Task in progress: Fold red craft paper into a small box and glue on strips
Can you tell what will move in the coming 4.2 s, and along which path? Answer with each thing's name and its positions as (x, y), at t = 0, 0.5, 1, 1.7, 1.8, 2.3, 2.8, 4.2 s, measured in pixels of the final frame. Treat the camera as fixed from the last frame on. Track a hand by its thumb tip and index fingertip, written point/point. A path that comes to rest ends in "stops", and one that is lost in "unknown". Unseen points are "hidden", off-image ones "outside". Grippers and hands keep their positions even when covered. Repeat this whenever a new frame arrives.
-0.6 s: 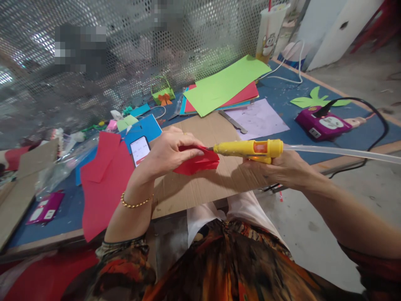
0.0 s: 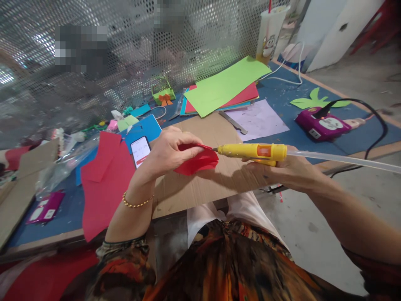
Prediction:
folded red paper box: (198, 161) (191, 153) (189, 150) (221, 193) (224, 195) (223, 198) (213, 178) (216, 179)
yellow hot glue gun: (259, 152) (270, 128) (259, 128) (263, 131) stops
left hand: (205, 147)/(208, 152) (194, 132)/(194, 136) (185, 129)/(182, 132) (218, 177)/(212, 175) (219, 180)/(213, 179) (217, 182)/(212, 186) (206, 167)/(201, 169) (209, 171)/(211, 179)
right hand: (244, 164)/(249, 169) (263, 138)/(265, 134) (268, 133)/(266, 121) (224, 167)/(234, 174) (222, 171)/(234, 178) (217, 177)/(231, 182) (219, 160)/(222, 164) (222, 157)/(225, 162)

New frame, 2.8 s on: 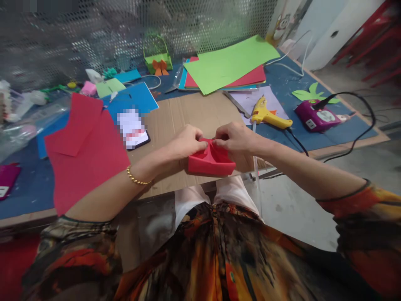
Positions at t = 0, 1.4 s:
left hand: (204, 147)/(201, 148) (210, 151)/(209, 159)

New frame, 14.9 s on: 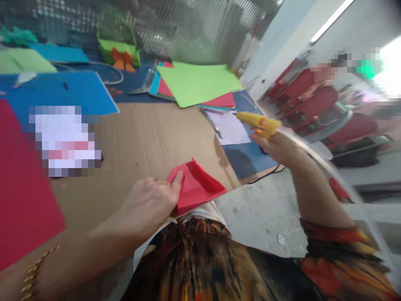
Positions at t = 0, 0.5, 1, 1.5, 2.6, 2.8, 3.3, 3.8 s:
folded red paper box: (195, 186) (198, 185) (201, 185) (199, 186) (197, 194) (198, 192) (189, 185) (191, 173)
left hand: (165, 193)/(181, 176) (168, 189)/(182, 174) (171, 192)/(184, 174) (175, 192)/(185, 176) (169, 191)/(184, 176) (171, 193)/(181, 179) (176, 179)/(179, 175) (191, 160)/(188, 159)

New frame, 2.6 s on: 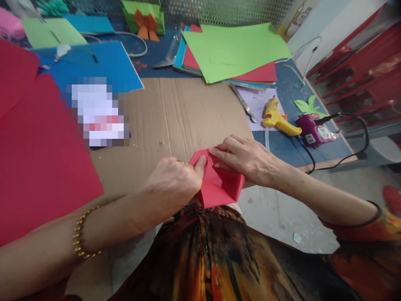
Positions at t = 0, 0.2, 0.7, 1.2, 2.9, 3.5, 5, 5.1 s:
folded red paper box: (217, 180) (217, 178) (209, 170) (211, 157) (228, 166) (244, 148) (245, 148) (248, 152)
left hand: (188, 173)/(203, 160) (191, 175)/(201, 163) (196, 162)/(199, 158) (213, 144)/(210, 142) (233, 145)/(232, 143) (244, 119)/(243, 119) (276, 111)/(263, 112) (277, 117)/(264, 116)
right hand: (219, 165)/(214, 156) (217, 165)/(211, 156) (249, 155)/(232, 155) (245, 213)/(225, 200) unknown

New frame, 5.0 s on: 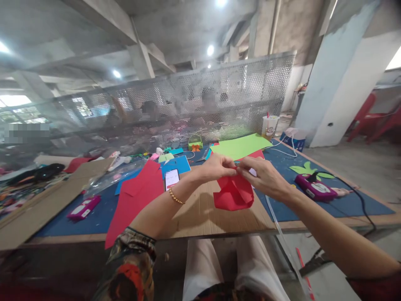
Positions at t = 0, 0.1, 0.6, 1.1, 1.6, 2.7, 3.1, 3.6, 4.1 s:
folded red paper box: (234, 191) (236, 194) (230, 164) (240, 174) (247, 187) (234, 193) (236, 197) (235, 202) (233, 204)
left hand: (240, 174)/(236, 175) (240, 176)/(236, 176) (222, 157)/(218, 156) (231, 176)/(222, 169) (242, 192)/(224, 176) (233, 192)/(240, 180) (235, 190)/(238, 189) (232, 193)/(236, 193) (223, 197)/(239, 193)
right hand: (242, 170)/(246, 176) (243, 171)/(245, 177) (260, 173)/(255, 166) (266, 183)/(275, 166) (261, 186)/(260, 179) (241, 187)/(243, 186) (241, 191)/(241, 188) (243, 190)/(239, 190) (243, 191)/(236, 190)

